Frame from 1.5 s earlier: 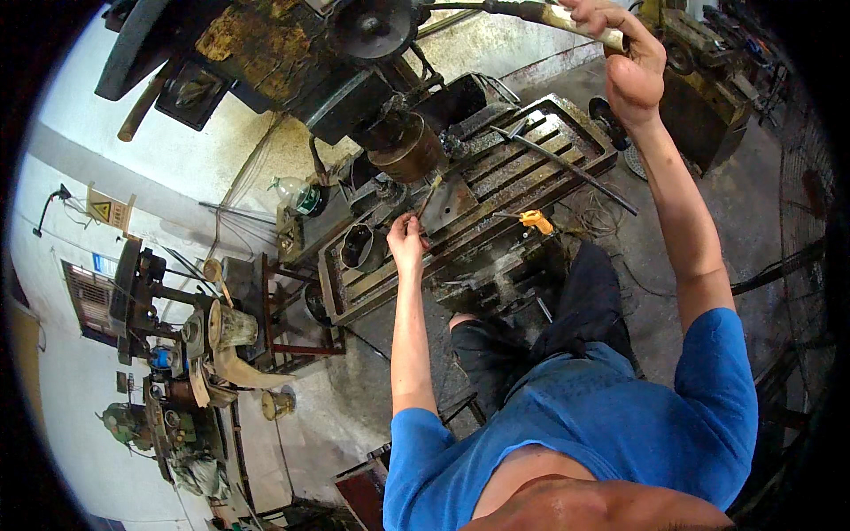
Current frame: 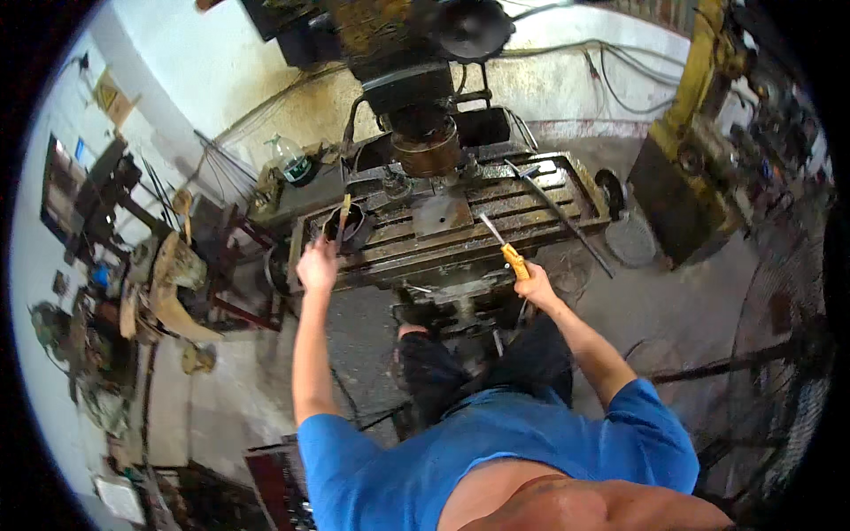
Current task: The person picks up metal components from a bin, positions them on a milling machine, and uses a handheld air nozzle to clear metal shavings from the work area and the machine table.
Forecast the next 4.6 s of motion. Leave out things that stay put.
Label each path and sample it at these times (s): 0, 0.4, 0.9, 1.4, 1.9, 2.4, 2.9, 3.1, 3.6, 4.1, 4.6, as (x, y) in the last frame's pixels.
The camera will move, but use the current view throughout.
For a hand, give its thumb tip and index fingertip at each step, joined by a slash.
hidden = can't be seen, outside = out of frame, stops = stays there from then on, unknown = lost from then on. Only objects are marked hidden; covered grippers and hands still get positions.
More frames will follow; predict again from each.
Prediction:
yellow air blow gun: (514, 260) (481, 224) (458, 311) (412, 374) (417, 368) (417, 377) (443, 321) (498, 253) (524, 223) (516, 259) (514, 259)
small metal block: hidden hidden hidden hidden (305, 528) (273, 466) (349, 299) (401, 238) (429, 209) (439, 196) (429, 191)
left hand: (330, 245)/(322, 238) (293, 295)/(288, 293) (355, 312)/(364, 314) (308, 411)/(303, 402) (318, 518)/(315, 527) (269, 469)/(268, 461) (356, 296)/(354, 295) (412, 241)/(401, 235) (434, 216)/(428, 205) (440, 202)/(437, 196) (434, 196)/(420, 195)
right hand: (518, 277)/(515, 263) (499, 244)/(506, 240) (484, 323)/(482, 310) (431, 385)/(424, 373) (436, 377)/(424, 365) (442, 381)/(426, 369) (476, 329)/(475, 320) (520, 278)/(521, 270) (536, 246)/(516, 232) (540, 273)/(539, 264) (651, 33)/outside

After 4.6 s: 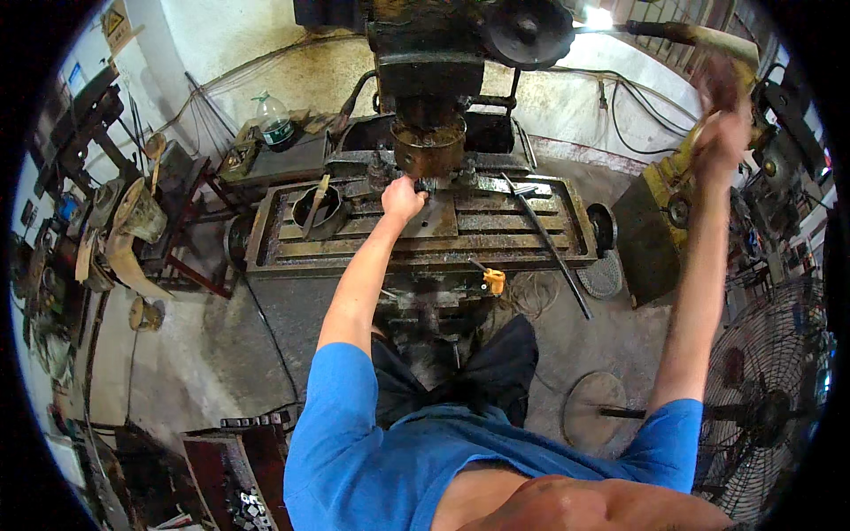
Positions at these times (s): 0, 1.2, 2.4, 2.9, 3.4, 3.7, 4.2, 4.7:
yellow air blow gun: (493, 280) (493, 280) (493, 280) (493, 280) (493, 280) (493, 280) (494, 276) (470, 249)
milling machine feed lever: (672, 32) (640, 151) (647, 153) (656, 151) (683, 105) (737, 83) hidden hidden
small metal block: hidden hidden (234, 507) (189, 374) (238, 297) (229, 307) (236, 330) (242, 335)
left hand: (425, 194)/(410, 189) (321, 277)/(316, 261) (239, 509)/(235, 511) (184, 375)/(188, 371) (237, 302)/(237, 293) (234, 308)/(230, 304) (225, 322)/(226, 324) (231, 332)/(235, 331)
right hand: (717, 105)/(726, 65) (669, 224)/(672, 213) (675, 196)/(669, 186) (686, 217)/(685, 207) (742, 145)/(731, 141) (769, 103)/(758, 76) (487, 291)/(489, 287) (487, 279)/(494, 274)

